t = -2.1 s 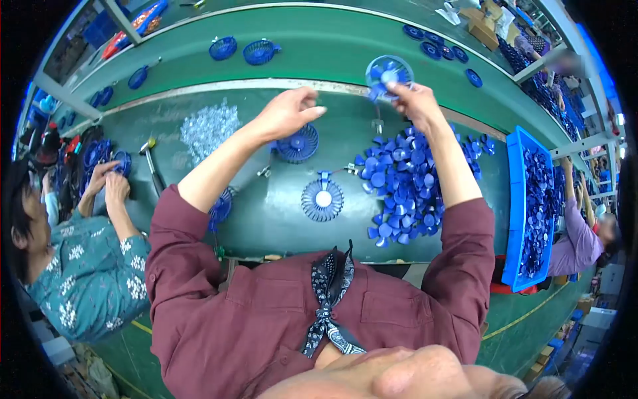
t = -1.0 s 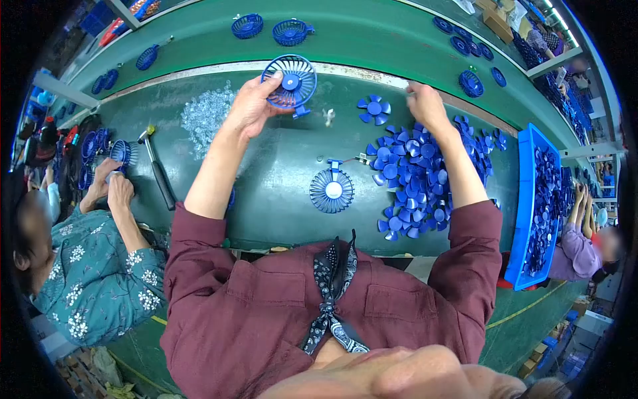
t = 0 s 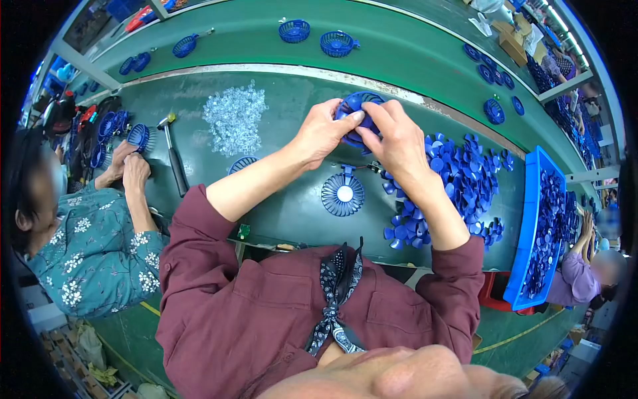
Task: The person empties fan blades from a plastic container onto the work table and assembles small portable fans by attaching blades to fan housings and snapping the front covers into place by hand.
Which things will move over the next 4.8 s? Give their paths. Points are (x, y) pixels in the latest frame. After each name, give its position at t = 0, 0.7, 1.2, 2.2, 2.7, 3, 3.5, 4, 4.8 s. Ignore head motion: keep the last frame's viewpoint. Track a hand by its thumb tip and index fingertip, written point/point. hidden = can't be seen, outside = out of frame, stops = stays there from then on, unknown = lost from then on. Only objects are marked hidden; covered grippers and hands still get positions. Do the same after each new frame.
blue round fan housing: (361, 118) (423, 71) (469, 88) stops
blue round fan housing: (337, 44) (337, 44) (370, 57) (382, 110) (399, 120) (399, 125) (431, 69) (488, 82) (488, 82)
blue round fan housing: (294, 31) (294, 31) (294, 31) (294, 31) (294, 31) (294, 31) (374, 40) (349, 63) (357, 104)
blue fan blade: (363, 117) (420, 77) hidden hidden hidden hidden hidden hidden hidden
blue fan blade: hidden hidden (445, 153) (429, 140) (389, 124) (390, 132) (429, 72) hidden hidden
left hand: (363, 112)/(363, 111) (361, 40)/(347, 57) (350, 59)/(344, 59) (372, 102)/(373, 104) (395, 116)/(393, 119) (390, 130)/(384, 121) (374, 51)/(368, 39) (376, 73)/(375, 69) (348, 93)/(343, 90)
right hand: (363, 132)/(368, 110) (424, 82)/(428, 91) (440, 165)/(442, 143) (427, 147)/(437, 131) (386, 137)/(394, 118) (390, 138)/(403, 113) (430, 81)/(438, 85) (392, 149)/(388, 135) (390, 139)/(390, 125)

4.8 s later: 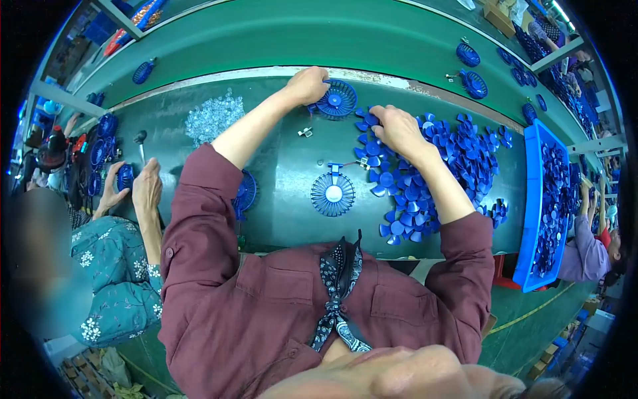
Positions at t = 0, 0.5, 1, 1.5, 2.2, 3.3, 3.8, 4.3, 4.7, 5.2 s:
blue round fan housing: (336, 99) (331, 87) (332, 96) (352, 118) (391, 71) stops
blue round fan housing: (333, 195) (333, 195) (333, 195) (333, 195) (333, 195) (333, 195) (333, 195) (333, 195) (333, 195) (327, 176)
blue fan blade: (369, 121) (372, 117) (380, 108) (355, 120) hidden hidden hidden hidden hidden hidden
left hand: (327, 87)/(323, 84) (326, 78)/(330, 83) (324, 81)/(332, 88) (357, 113)/(356, 113) (350, 121)/(352, 96) (282, 215)/(284, 206) (254, 224)/(254, 211) (249, 215)/(251, 203) (301, 206)/(297, 184) (334, 199)/(323, 159)
right hand: (376, 130)/(375, 115) (378, 122)/(380, 107) (374, 116)/(381, 96) (354, 132)/(362, 108) (395, 79)/(405, 73) (367, 147)/(366, 136) (252, 154)/(252, 146) (261, 141)/(263, 138) (318, 125)/(315, 120) (362, 165)/(360, 156)

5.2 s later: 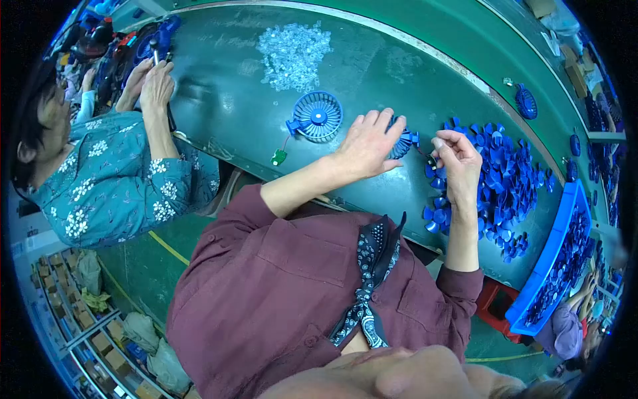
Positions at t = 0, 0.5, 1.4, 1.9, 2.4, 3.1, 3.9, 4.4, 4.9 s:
blue round fan housing: (397, 139) (387, 159) (386, 160) (391, 152) (389, 140) (395, 143) (499, 57) stops
blue round fan housing: hidden hidden hidden hidden hidden outside outside (443, 22) (419, 118)
blue round fan housing: hidden hidden hidden hidden hidden outside outside (399, 9) (367, 102)
blue fan blade: hidden hidden hidden hidden (454, 129) (399, 141) hidden hidden hidden
left hand: (395, 165)/(402, 120) (388, 189)/(403, 140) (389, 187)/(402, 141) (381, 125)/(405, 142) (384, 123)/(392, 132) (399, 139)/(399, 132) (391, 14)/outside (428, 18)/(429, 17) (394, 104)/(409, 96)
right hand: (437, 142)/(436, 133) (427, 152)/(423, 151) (428, 158)/(422, 155) (447, 144)/(447, 130) (450, 136)/(463, 125) (411, 151)/(431, 128) (429, 154)/(429, 147) (401, 172)/(406, 164) (410, 189)/(419, 176)

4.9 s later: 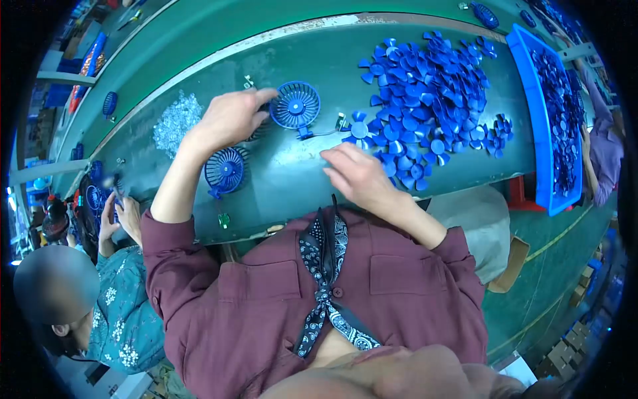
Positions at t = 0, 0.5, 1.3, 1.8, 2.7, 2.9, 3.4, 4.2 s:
blue round fan housing: (295, 105) (311, 81) (307, 99) (314, 99) hidden hidden outside outside
blue round fan housing: (255, 124) (249, 118) (249, 118) (249, 118) (240, 118) (279, 112) (299, 112) (307, 99)
blue fan blade: (359, 130) (364, 129) (336, 102) (294, 111) hidden hidden hidden hidden
blue fan blade: hidden hidden hidden hidden hidden hidden (344, 109) (349, 87)
left hand: (263, 115)/(272, 95) (298, 65)/(294, 59) (266, 102)/(284, 100) (281, 114)/(284, 105) (271, 120)/(253, 105) (298, 125)/(287, 107) (265, 115)/(261, 110) (278, 109)/(282, 104)
right hand: (330, 173)/(326, 157) (379, 148)/(378, 132) (332, 118)/(332, 92) (299, 124)/(296, 107) (371, 91)/(373, 74) (397, 162)/(396, 140) (357, 123)/(352, 103) (346, 90)/(350, 70)

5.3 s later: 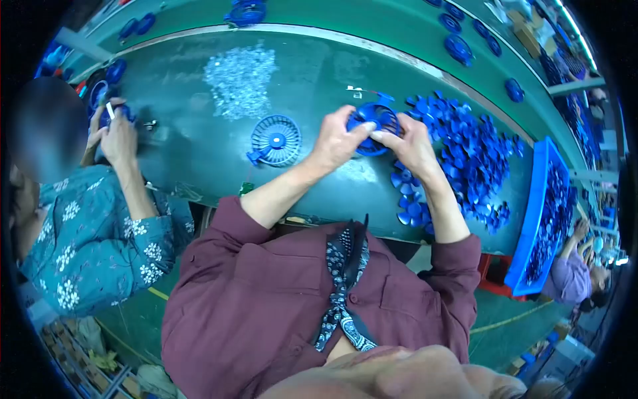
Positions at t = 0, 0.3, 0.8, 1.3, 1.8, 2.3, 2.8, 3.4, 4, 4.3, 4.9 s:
blue round fan housing: (373, 129) (371, 122) (497, 41) stops
blue round fan housing: hidden outside outside outside (419, 53) (423, 118) (492, 133) (423, 183) (405, 161) (444, 77) (465, 57)
blue round fan housing: (246, 15) (246, 15) (246, 15) (256, 17) (349, 46) (349, 101) (349, 101) (349, 101) (349, 101) (348, 95) (358, 112)
blue fan blade: hidden hidden hidden (398, 137) (401, 138) (400, 178) (406, 190) (399, 163) (389, 149) (419, 72) hidden
blue fan blade: hidden hidden hidden hidden hidden hidden hidden (419, 94) (419, 94) (419, 94) (409, 103)
left hand: (373, 126)/(367, 121) (367, 115)/(366, 110) (400, 132)/(401, 112) (290, 4)/(288, 1) (377, 56)/(381, 55) (407, 90)/(419, 91) (443, 83)/(436, 88) (398, 143)/(400, 149) (389, 149)/(388, 135) (367, 118)/(363, 96) (352, 116)/(337, 86)
right hand: (375, 134)/(387, 132) (371, 129)/(383, 127) (397, 140)/(399, 122) (396, 146)/(406, 136) (399, 149)/(408, 139) (397, 187)/(406, 168) (401, 203)/(410, 183) (395, 170)/(407, 155) (386, 157)/(393, 147) (424, 76)/(423, 80) (404, 110)/(408, 95)

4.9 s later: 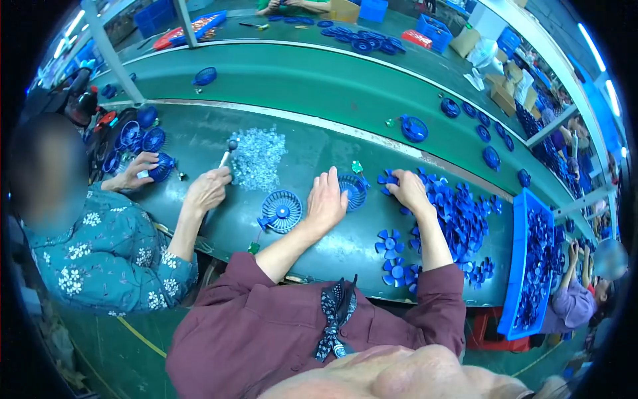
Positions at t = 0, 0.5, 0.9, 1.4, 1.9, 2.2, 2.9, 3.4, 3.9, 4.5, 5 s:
blue round fan housing: (281, 211) (281, 211) (281, 211) (281, 211) (281, 211) (281, 211) (281, 211) (282, 211) (346, 204) stops
blue round fan housing: (349, 192) (358, 199) (367, 203) (365, 206) (397, 144) (423, 157) stops
blue fan blade: (390, 182) (368, 211) (366, 206) (366, 209) (396, 142) hidden hidden hidden hidden hidden hidden
blue fan blade: (389, 243) (389, 243) (389, 243) (389, 243) (389, 243) (389, 243) (391, 208) (376, 220) (392, 216) stops
left hand: (343, 194)/(332, 169) (351, 189)/(352, 191) (358, 189)/(367, 198) (366, 207)/(365, 198) (358, 192)/(354, 183) (365, 212)/(367, 204) (275, 173)/(271, 169) (271, 199)/(264, 195) (335, 214)/(327, 207) (359, 226)/(357, 206) (351, 208)/(352, 202)
right hand: (387, 188)/(391, 175) (370, 221)/(377, 204) (366, 220)/(372, 204) (367, 215)/(371, 209) (405, 155)/(404, 158) (411, 252)/(421, 235) (394, 217)/(396, 208) (386, 223)/(382, 220) (408, 221)/(416, 209) (365, 236)/(367, 228) (363, 233)/(362, 232)

